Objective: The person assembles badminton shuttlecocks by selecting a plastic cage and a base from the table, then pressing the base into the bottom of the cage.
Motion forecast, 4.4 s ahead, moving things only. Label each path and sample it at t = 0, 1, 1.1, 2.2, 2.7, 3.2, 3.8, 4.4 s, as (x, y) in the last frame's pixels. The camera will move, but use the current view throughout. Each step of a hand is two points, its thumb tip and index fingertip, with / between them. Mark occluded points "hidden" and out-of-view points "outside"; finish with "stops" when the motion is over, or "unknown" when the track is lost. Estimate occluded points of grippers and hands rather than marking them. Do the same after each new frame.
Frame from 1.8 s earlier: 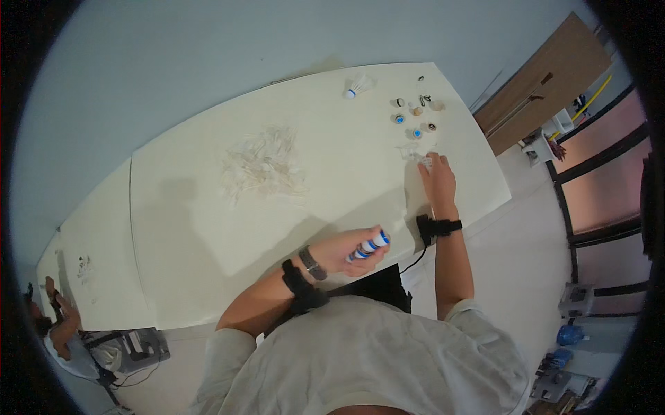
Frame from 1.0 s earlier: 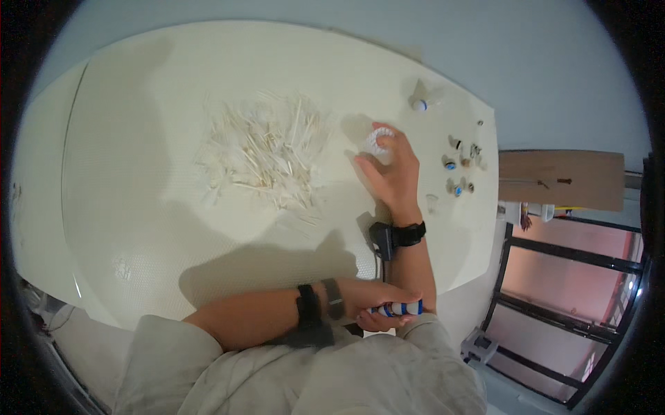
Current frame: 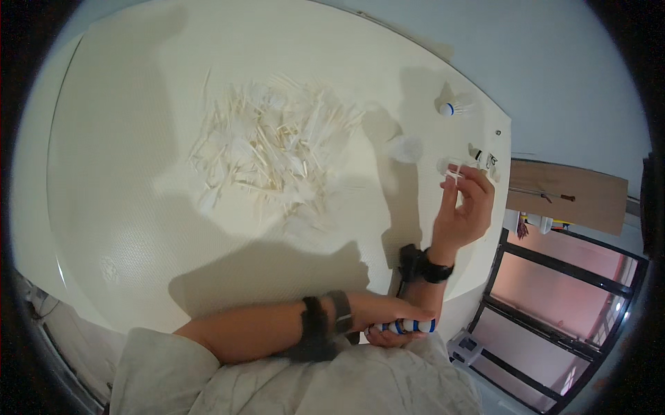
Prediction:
stack of white plastic cages: (405, 149) (408, 152) (406, 152) (394, 166) (400, 168) (391, 177) (401, 169) (390, 185)
left hand: (433, 311)/(411, 339) (438, 321)/(413, 346) (438, 322)/(413, 346) (443, 323)/(416, 350) stops
right hand: (442, 174)/(451, 176) (402, 163)/(412, 154) (400, 163)/(412, 153) (372, 195)/(413, 138) (382, 192)/(421, 143) (375, 203)/(406, 154) (409, 181)/(428, 158) (395, 203)/(406, 195)

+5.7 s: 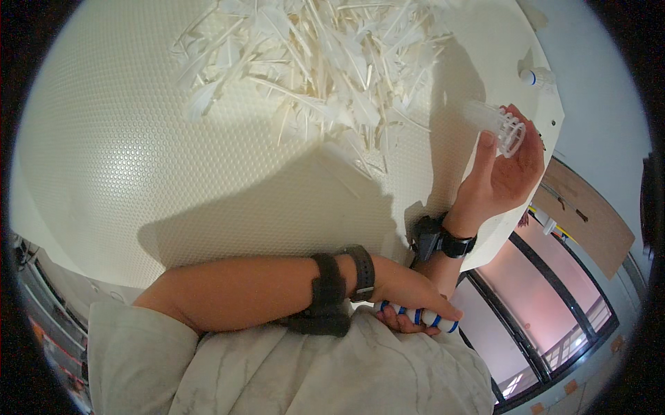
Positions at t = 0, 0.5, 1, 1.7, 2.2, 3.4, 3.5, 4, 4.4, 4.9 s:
stack of white plastic cages: (497, 126) (493, 127) (531, 160) (517, 126) (534, 150) (495, 150) (495, 150) (504, 152) (482, 174) (475, 171)
right hand: (487, 129)/(532, 125) (479, 129)/(526, 123) (520, 158)/(557, 171) (502, 125)/(535, 125) (521, 145)/(549, 144) (476, 159)/(513, 142) (474, 159)/(511, 142) (480, 161)/(522, 146) (456, 190)/(497, 163) (447, 196)/(492, 164)

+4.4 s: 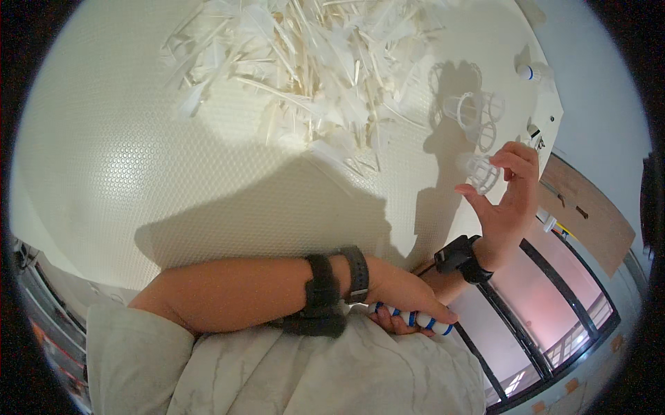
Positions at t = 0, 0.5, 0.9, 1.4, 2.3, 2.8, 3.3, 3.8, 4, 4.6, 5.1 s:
stack of white plastic cages: (479, 171) (471, 168) (467, 172) (460, 173) (455, 177) (475, 161) hidden hidden hidden hidden hidden
white plastic cage: hidden hidden hidden hidden hidden hidden (494, 184) (474, 174) (470, 173) (479, 169) (479, 169)
right hand: (452, 187)/(494, 159) (443, 194)/(489, 160) (439, 200)/(484, 170) (437, 197)/(476, 171) (435, 191)/(458, 165) (453, 162)/(479, 148) (478, 178)/(497, 170) (457, 187)/(485, 155) (456, 188)/(486, 153) (471, 163)/(480, 120) (464, 156)/(465, 122)

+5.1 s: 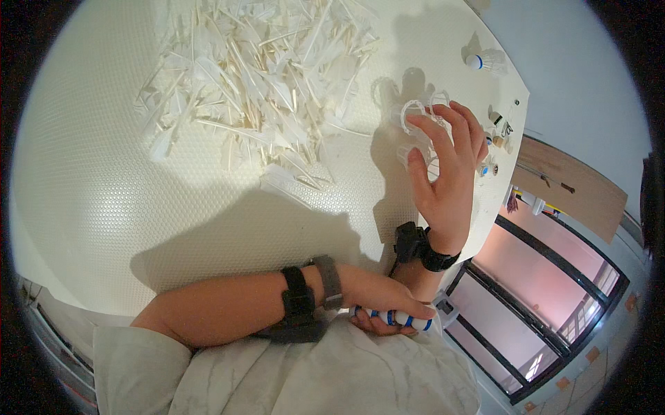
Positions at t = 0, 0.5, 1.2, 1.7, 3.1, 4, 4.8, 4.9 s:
left hand: (438, 311)/(397, 333) (434, 312)/(395, 333) (429, 312)/(391, 337) (427, 313)/(390, 336) (428, 313)/(390, 334) (426, 313)/(389, 335) (422, 314)/(391, 336) (421, 315)/(391, 337)
right hand: (420, 156)/(415, 124) (429, 154)/(433, 129) (419, 195)/(447, 176) (415, 186)/(439, 167) (424, 179)/(446, 160) (385, 212)/(395, 171) (392, 214)/(402, 177) (412, 199)/(420, 178)

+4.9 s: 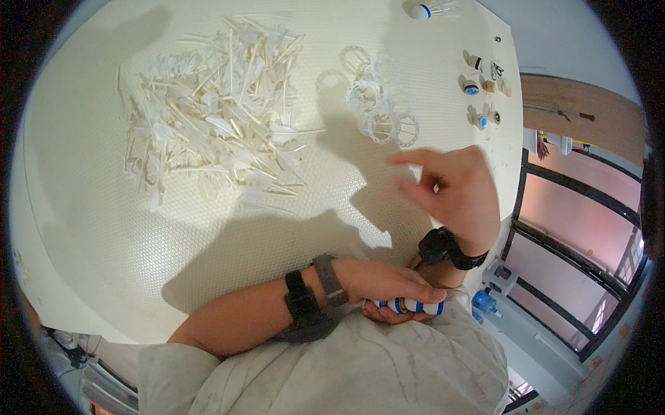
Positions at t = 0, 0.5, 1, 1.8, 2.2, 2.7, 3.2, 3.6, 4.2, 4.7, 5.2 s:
stack of white and blue shuttlecock bases: (408, 306) (410, 304) (409, 305) (411, 306) (410, 305) (414, 263) (265, 201) (94, 162) (421, 56) hidden hidden
left hand: (442, 295)/(417, 322) (442, 291)/(413, 320) (442, 292)/(412, 321) (444, 292)/(411, 321) (445, 292)/(411, 320) (434, 235)/(425, 277) (284, 209)/(256, 197) (104, 161)/(92, 171) (427, 69)/(398, 52) (391, 50)/(397, 27) (317, 120)/(316, 92)
right hand: (398, 177)/(402, 153) (413, 96)/(413, 97) (405, 97)/(404, 102) (383, 116)/(393, 79) (373, 122)/(379, 82) (433, 83)/(439, 73) (443, 61)/(440, 52) (437, 52)/(433, 43) (512, 92)/(505, 82) (510, 85)/(503, 76) (389, 115)/(388, 102)

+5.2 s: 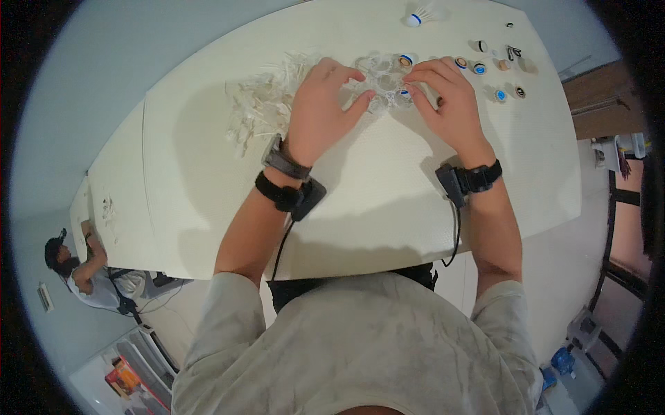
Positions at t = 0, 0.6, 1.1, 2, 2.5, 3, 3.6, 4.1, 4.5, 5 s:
left hand: (366, 98)/(362, 79) (370, 101)/(360, 93) (352, 174)/(351, 160) (354, 171)/(355, 156) (357, 168)/(355, 160) (357, 176)/(360, 155) (364, 173)/(361, 158) (347, 169)/(344, 160) (346, 176)/(345, 156) (352, 173)/(348, 159)
right hand: (414, 88)/(410, 79) (401, 104)/(396, 95) (406, 155)/(400, 144) (407, 174)/(404, 169) stops

